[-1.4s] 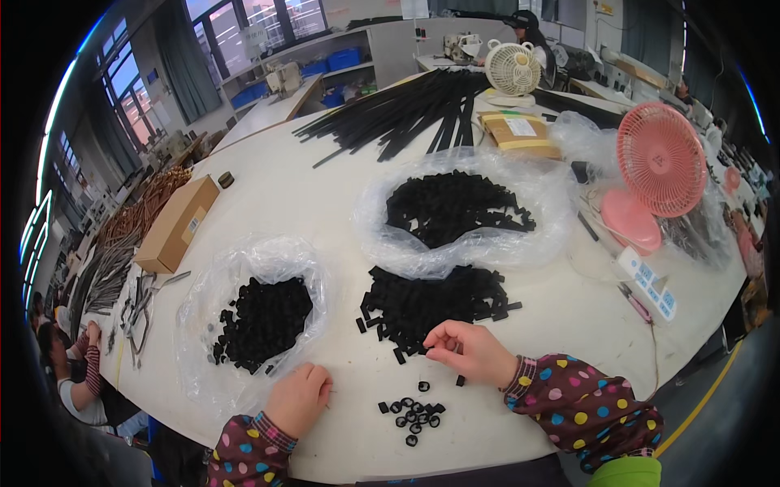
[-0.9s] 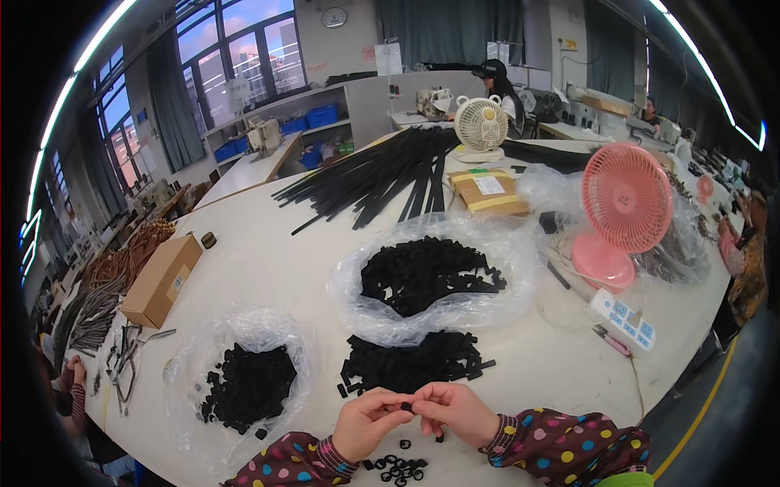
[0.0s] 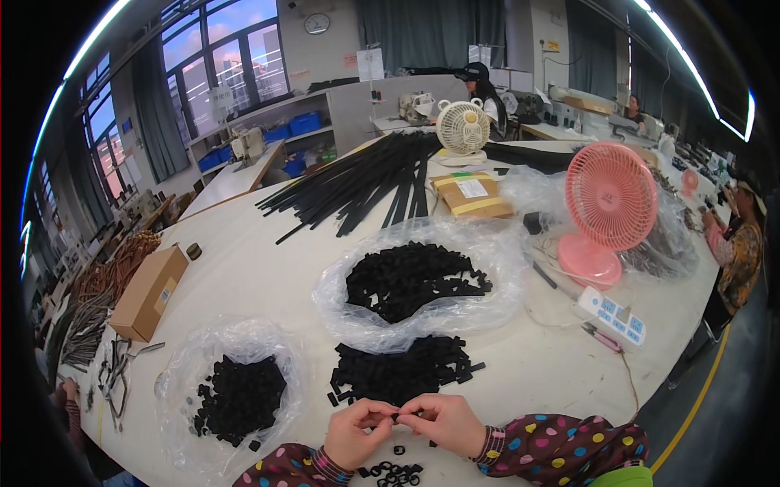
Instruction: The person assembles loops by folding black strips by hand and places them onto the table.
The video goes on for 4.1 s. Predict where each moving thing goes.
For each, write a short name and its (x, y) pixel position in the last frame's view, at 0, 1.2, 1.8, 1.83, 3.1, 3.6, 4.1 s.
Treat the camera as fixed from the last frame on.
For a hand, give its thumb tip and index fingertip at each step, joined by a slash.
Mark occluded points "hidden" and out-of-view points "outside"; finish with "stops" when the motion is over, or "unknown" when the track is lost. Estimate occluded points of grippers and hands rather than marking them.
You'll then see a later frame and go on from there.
left hand: (391, 421)/(390, 413) (396, 431)/(392, 421) (402, 431)/(398, 421) (402, 431)/(399, 421) (401, 423)/(398, 412) (398, 425)/(394, 417) (399, 435)/(399, 424)
right hand: (402, 419)/(401, 413) (405, 429)/(404, 429) (412, 430)/(414, 428) (412, 431)/(414, 428) (411, 415)/(419, 409) (409, 423)/(411, 414) (412, 421)/(408, 421)

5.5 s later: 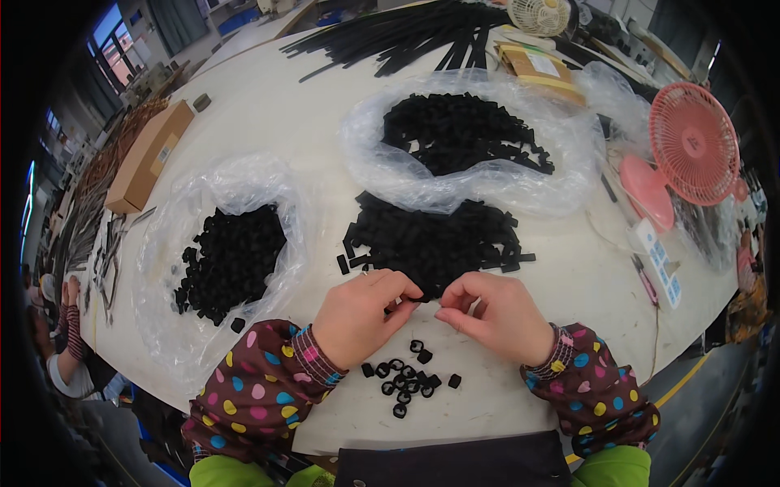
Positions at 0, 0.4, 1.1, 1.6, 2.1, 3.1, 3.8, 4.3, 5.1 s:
small black fabric loop: (414, 300) (429, 295) (434, 297) (428, 307) (430, 320) (434, 313) (434, 304) (436, 308) (437, 341)
left hand: (410, 308)/(412, 296) (420, 306)/(418, 289) (415, 307)/(428, 291) (410, 313)/(414, 307) (416, 321)/(417, 312) (427, 312)/(432, 318) (427, 307)/(418, 297) (428, 321)/(428, 306) (421, 347)/(421, 337)
right hand: (443, 321)/(451, 310) (435, 314)/(442, 304) (441, 302)/(446, 298) (437, 309)/(433, 302) (436, 330)/(437, 324) (443, 322)/(446, 320) (443, 298)/(453, 289) (441, 311)/(449, 301) (448, 332)/(439, 333)

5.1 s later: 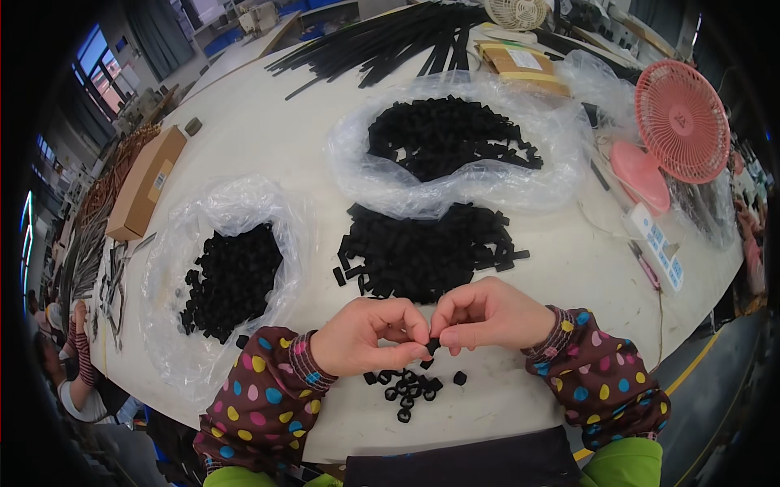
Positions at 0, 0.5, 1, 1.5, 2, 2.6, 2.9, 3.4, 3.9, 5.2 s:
small black fabric loop: (433, 345) (427, 330) (432, 321) (428, 311) (433, 338) (416, 309) (434, 299) (413, 299) (420, 312) (435, 365)
left hand: (418, 352)/(417, 342) (418, 338)/(414, 327) (421, 332)/(420, 322) (418, 314)/(413, 305) (421, 344)/(418, 331) (408, 310)/(401, 300) (424, 314)/(421, 297) (408, 301)/(398, 294) (411, 314)/(402, 310) (405, 293)/(409, 274)
right hand: (442, 335)/(434, 337) (439, 336)/(438, 328) (437, 326)/(449, 316) (434, 319)/(449, 315) (442, 340)/(442, 332) (428, 320)/(433, 306) (438, 301)/(440, 299) (417, 342)/(430, 337) (426, 323)/(434, 321) (441, 301)/(451, 297)

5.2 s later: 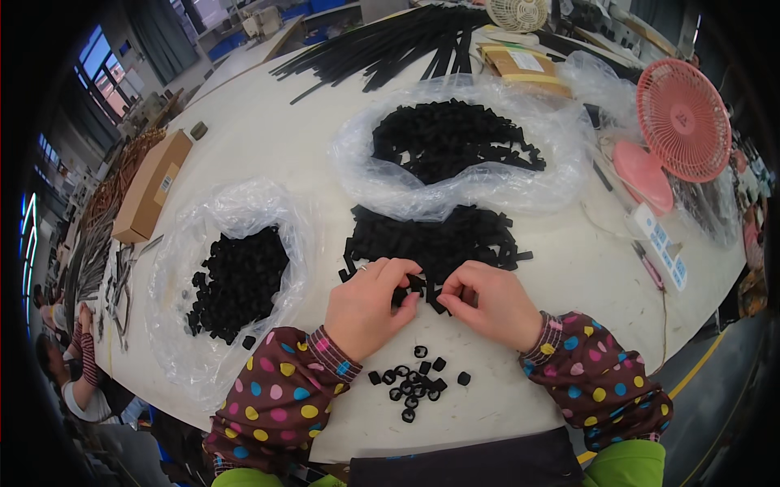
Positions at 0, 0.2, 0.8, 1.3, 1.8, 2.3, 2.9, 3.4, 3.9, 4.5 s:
small black fabric loop: (416, 282) (417, 288) (428, 309) (426, 314) (418, 315) (426, 333) (420, 329) (428, 318) (435, 320) (439, 319)
left hand: (410, 294)/(413, 276) (408, 295)/(410, 283) (419, 308)/(420, 307) (413, 313)/(421, 310) (401, 313)/(407, 311) (419, 340)/(415, 325) (413, 334)/(411, 320) (423, 333)/(420, 320) (429, 334)/(424, 321) (428, 331)/(423, 327)
right hand: (445, 302)/(455, 298) (445, 301)/(454, 298) (442, 307)/(439, 298) (442, 313)/(438, 305) (431, 318)/(427, 312) (430, 340)/(437, 338) (429, 344)/(432, 338) (436, 322)/(442, 314) (442, 324)/(450, 320) (447, 331)/(450, 319)

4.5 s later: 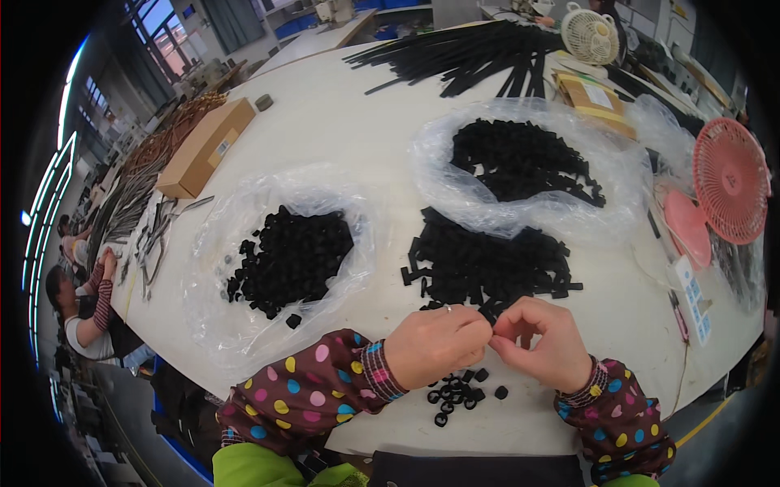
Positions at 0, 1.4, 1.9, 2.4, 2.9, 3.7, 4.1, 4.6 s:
left hand: (477, 341)/(476, 336) (494, 333)/(490, 328) (477, 336)/(470, 323) (322, 361)/(316, 338) (291, 369)/(289, 350) (375, 377)/(394, 326) (448, 312)/(454, 303) (475, 331)/(480, 321)
right hand: (496, 344)/(501, 333) (500, 344)/(507, 335) (492, 328)/(501, 324) (494, 343)/(505, 336) (497, 338)/(509, 332) (489, 335)/(499, 329) (491, 351)/(499, 346) (499, 325)/(507, 326)

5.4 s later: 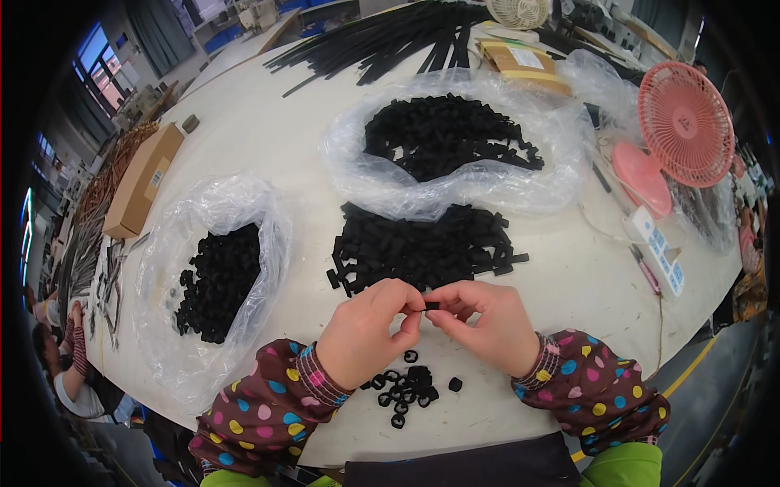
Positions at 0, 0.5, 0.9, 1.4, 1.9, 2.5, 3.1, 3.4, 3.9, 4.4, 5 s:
small black fabric loop: (430, 306) (427, 310) (422, 312) (420, 315) (431, 328) (428, 336) (428, 313) (426, 318) (419, 317) (415, 366) (459, 374)
short black strip: hidden hidden hidden hidden hidden hidden hidden hidden hidden (438, 297) (438, 313)
left hand: (411, 316)/(408, 306) (415, 309)/(416, 304) (419, 317)/(409, 303) (406, 315)/(407, 302) (423, 340)/(423, 301) (420, 350)/(409, 314) (416, 319)/(416, 303) (418, 329)/(416, 318) (410, 318)/(400, 310) (413, 372)/(410, 362) (425, 322)/(421, 301)
right hand: (433, 315)/(429, 301) (443, 307)/(433, 297) (434, 312)/(427, 299) (431, 320)/(430, 311) (436, 334)/(444, 324) (441, 336)/(438, 327) (434, 323)/(440, 314) (429, 324)/(430, 319) (427, 331)/(436, 320) (439, 331)/(447, 322) (454, 316)/(454, 305)

